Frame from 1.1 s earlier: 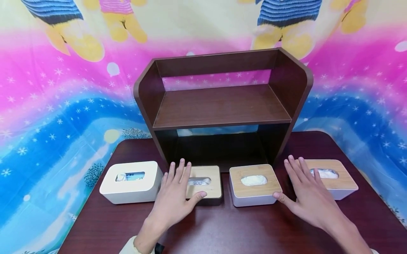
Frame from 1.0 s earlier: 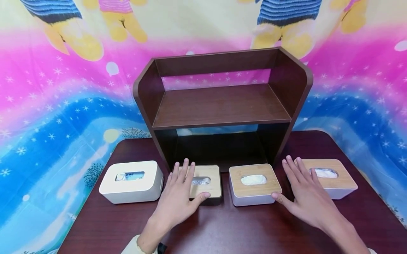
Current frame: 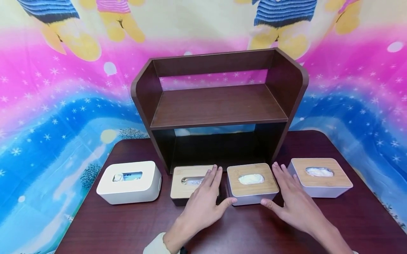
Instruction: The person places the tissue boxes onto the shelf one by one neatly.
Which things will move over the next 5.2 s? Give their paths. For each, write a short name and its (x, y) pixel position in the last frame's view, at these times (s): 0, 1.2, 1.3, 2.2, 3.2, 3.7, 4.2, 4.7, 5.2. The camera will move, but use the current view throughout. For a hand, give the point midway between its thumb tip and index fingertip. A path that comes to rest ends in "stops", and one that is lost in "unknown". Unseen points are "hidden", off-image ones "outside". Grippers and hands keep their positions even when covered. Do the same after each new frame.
small white tissue box with wooden lid: (252, 183) (252, 183) (252, 183) (252, 183) (249, 160) (247, 152) stops
left hand: (230, 183) (237, 185) (238, 186) (236, 188) (233, 163) (232, 155) stops
right hand: (268, 182) (271, 185) (272, 185) (273, 185) (271, 161) (268, 154) stops

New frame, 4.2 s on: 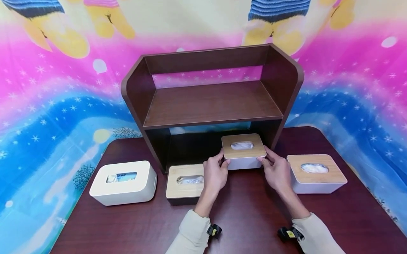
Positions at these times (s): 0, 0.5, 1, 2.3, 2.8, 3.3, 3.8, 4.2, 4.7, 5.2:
left hand: (229, 153) (229, 153) (228, 152) (206, 148) (192, 159) (176, 171) (173, 185) (173, 190) stops
right hand: (264, 151) (263, 152) (263, 151) (250, 155) (235, 166) (216, 178) (213, 184) stops

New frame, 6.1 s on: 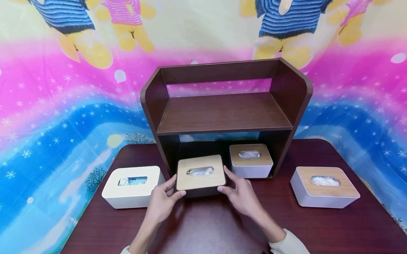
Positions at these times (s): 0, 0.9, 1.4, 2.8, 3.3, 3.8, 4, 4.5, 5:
black tissue box with wooden lid: (201, 176) (203, 162) stops
left hand: (182, 183) (184, 167) (182, 164) (184, 166) (184, 163) (182, 171) (174, 174) (150, 174) (121, 177)
right hand: (223, 178) (224, 163) (220, 162) (221, 164) (218, 162) (205, 171) (198, 176) (181, 183) (172, 186)

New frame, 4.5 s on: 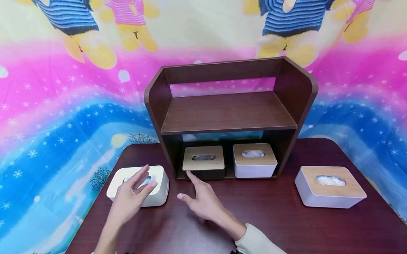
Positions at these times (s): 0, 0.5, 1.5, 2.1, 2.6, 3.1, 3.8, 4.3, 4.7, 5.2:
large all-white tissue box: (138, 186) (138, 186) (138, 188) (144, 194) (159, 193) (182, 188) (204, 180) (205, 173) (202, 169) (199, 158)
left hand: (154, 173) (125, 176) (123, 190) (124, 198) (136, 198) (158, 192) (179, 183) (178, 176) (174, 171) (169, 159)
right hand: (185, 183) (176, 185) (160, 189) (168, 190) (184, 189) (208, 186) (233, 180) (235, 175) (233, 168) (231, 155)

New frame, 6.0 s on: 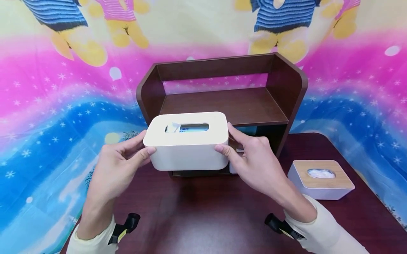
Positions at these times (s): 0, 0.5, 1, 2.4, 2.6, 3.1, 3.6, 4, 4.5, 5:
large all-white tissue box: (187, 141) (183, 125) (186, 108) (187, 102) stops
left hand: (155, 139) (149, 123) (153, 105) (159, 96) (159, 96) (159, 99) (170, 121) (199, 146) (225, 162) (251, 169)
right hand: (221, 134) (220, 118) (218, 98) (216, 91) (216, 91) (218, 98) (230, 124) (241, 147) (266, 156) (290, 157)

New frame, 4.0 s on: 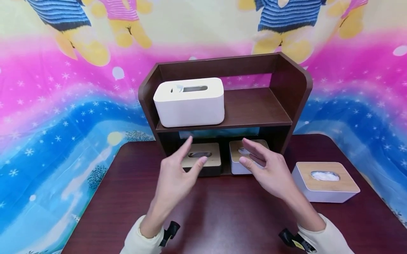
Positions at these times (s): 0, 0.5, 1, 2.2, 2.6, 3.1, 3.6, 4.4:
long white tissue box with wooden lid: (325, 181) (325, 181) (325, 181) (325, 181) (325, 181) (325, 181) (324, 182) (316, 183)
left hand: (201, 147) (227, 163) (253, 170) (306, 183) (308, 181) (310, 185) (310, 187) (301, 187)
right hand: (244, 148) (268, 158) (293, 158) (350, 169) (348, 177) (350, 184) (352, 185) (346, 184)

